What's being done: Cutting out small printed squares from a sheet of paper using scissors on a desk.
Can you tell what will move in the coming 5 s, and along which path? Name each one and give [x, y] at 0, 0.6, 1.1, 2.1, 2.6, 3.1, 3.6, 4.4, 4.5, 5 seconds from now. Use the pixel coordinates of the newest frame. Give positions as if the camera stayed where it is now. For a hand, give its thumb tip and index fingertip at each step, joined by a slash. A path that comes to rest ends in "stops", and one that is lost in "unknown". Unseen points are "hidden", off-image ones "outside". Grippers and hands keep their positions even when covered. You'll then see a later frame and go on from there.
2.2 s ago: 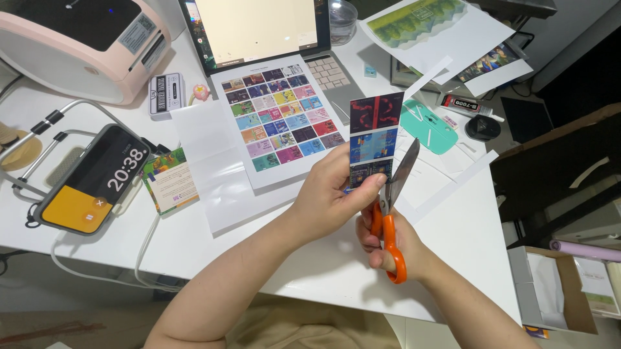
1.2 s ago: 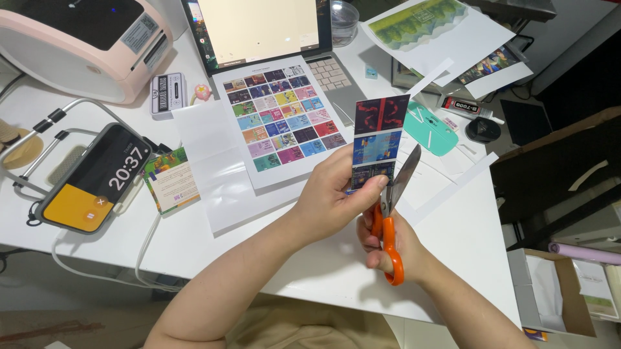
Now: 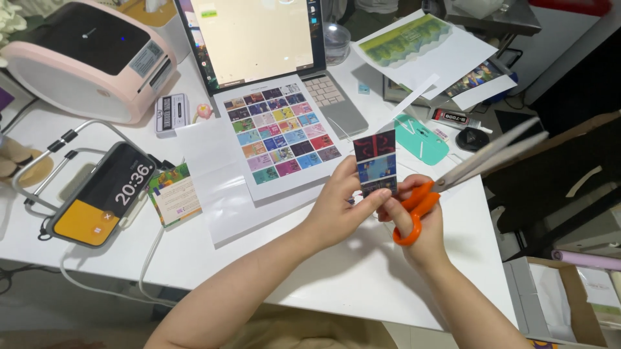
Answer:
orange-handled scissors: [441, 183] [461, 175] [476, 177] [424, 183] [375, 206] [377, 209] stops
paper strip of printed squares: [376, 166] [370, 180] [373, 177] [365, 172] [354, 166] [362, 173] stops
left hand: [383, 190]/[385, 190] [374, 179]/[366, 181] [376, 183]/[370, 184] [372, 179]/[363, 176] [362, 168]/[352, 168] [368, 178]/[359, 174] [368, 178]/[359, 180] [366, 179]/[355, 177] stops
right hand: [384, 199]/[401, 190] [404, 185]/[429, 176] [423, 183]/[435, 173] [376, 209]/[392, 185] [361, 264]/[350, 221] [371, 268]/[358, 234] [372, 268]/[357, 234] [365, 266]/[361, 235] [365, 267]/[360, 235] [371, 271]/[359, 235]

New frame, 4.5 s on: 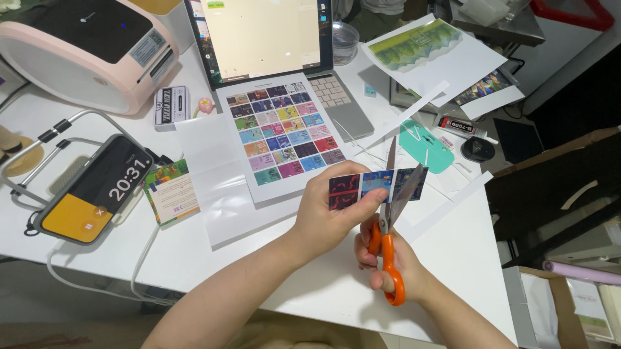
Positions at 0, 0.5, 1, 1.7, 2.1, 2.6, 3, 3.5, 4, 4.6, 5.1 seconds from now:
right hand: [377, 284]/[368, 246] [384, 289]/[368, 246] [383, 288]/[370, 246] [383, 288]/[370, 247] [379, 285]/[369, 246] [375, 281]/[370, 246] [373, 277]/[369, 246] [370, 275]/[368, 246] [367, 272]/[368, 246] [362, 270]/[368, 246] [358, 263]/[368, 246]

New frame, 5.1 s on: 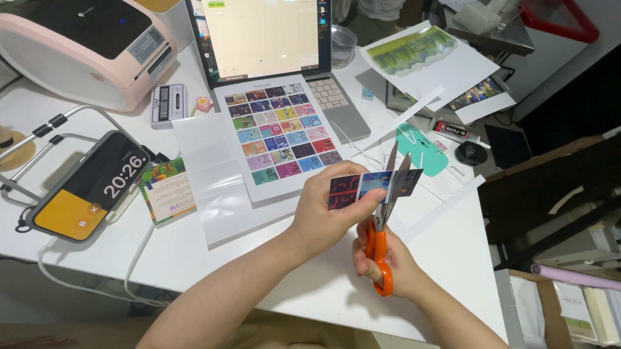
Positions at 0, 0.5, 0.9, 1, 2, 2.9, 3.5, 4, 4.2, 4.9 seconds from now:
orange-handled scissors: [379, 221] [379, 220] [379, 219] [379, 219] [415, 202] [375, 212] [380, 217] stops
paper strip of printed squares: [375, 186] [375, 186] [375, 186] [374, 186] [362, 182] [347, 164] [358, 176] stops
left hand: [382, 192]/[367, 191] [382, 193]/[367, 191] [383, 193]/[368, 190] [382, 192]/[368, 190] [382, 191]/[374, 188] [361, 165]/[334, 185] [372, 177]/[347, 203] stops
right hand: [356, 263]/[365, 247] [356, 261]/[364, 246] [356, 260]/[364, 245] [355, 259]/[363, 244] [377, 231]/[378, 208] [367, 264]/[352, 233] [372, 271]/[357, 235] stops

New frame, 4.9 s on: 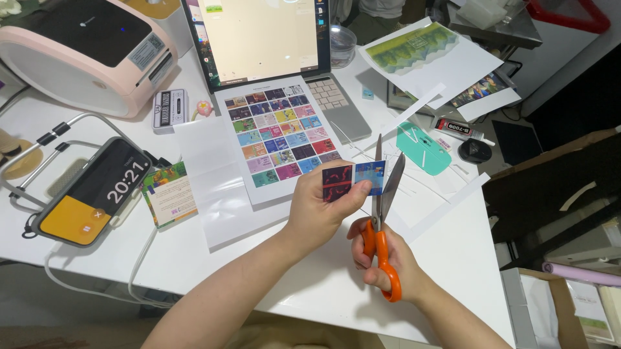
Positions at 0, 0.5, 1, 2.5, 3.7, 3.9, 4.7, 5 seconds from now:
right hand: [368, 278]/[353, 238] [371, 279]/[354, 242] [372, 280]/[353, 243] [362, 273]/[359, 243] [354, 264]/[358, 244] [354, 262]/[359, 244] [349, 258]/[358, 243] [348, 256]/[359, 243]

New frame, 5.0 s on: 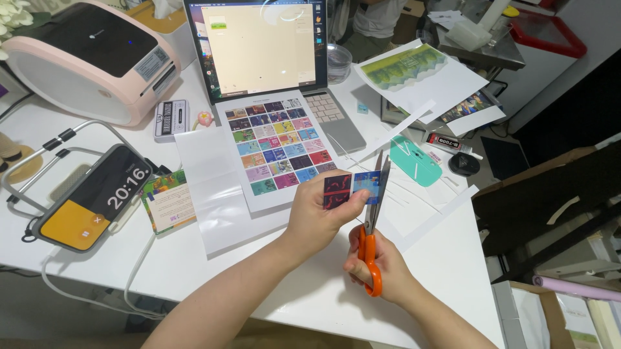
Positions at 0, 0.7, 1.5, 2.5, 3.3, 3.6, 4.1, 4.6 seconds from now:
orange-handled scissors: [370, 223] [411, 199] [447, 193] [377, 220] stops
paper strip of printed squares: [351, 189] [354, 182] [382, 200] [383, 177] [389, 186] stops
left hand: [365, 191]/[343, 212] [365, 189]/[359, 192] [378, 213]/[375, 204] [368, 186]/[347, 199] [372, 193]/[359, 205] [372, 195]/[360, 205] [371, 194]/[352, 207] [371, 193]/[350, 206]
right hand: [344, 262]/[355, 250] [375, 218]/[381, 217] [395, 206]/[415, 199] [362, 269]/[354, 243] [367, 273]/[360, 250] [366, 273]/[360, 246] [361, 271]/[360, 245] [356, 268]/[359, 245]

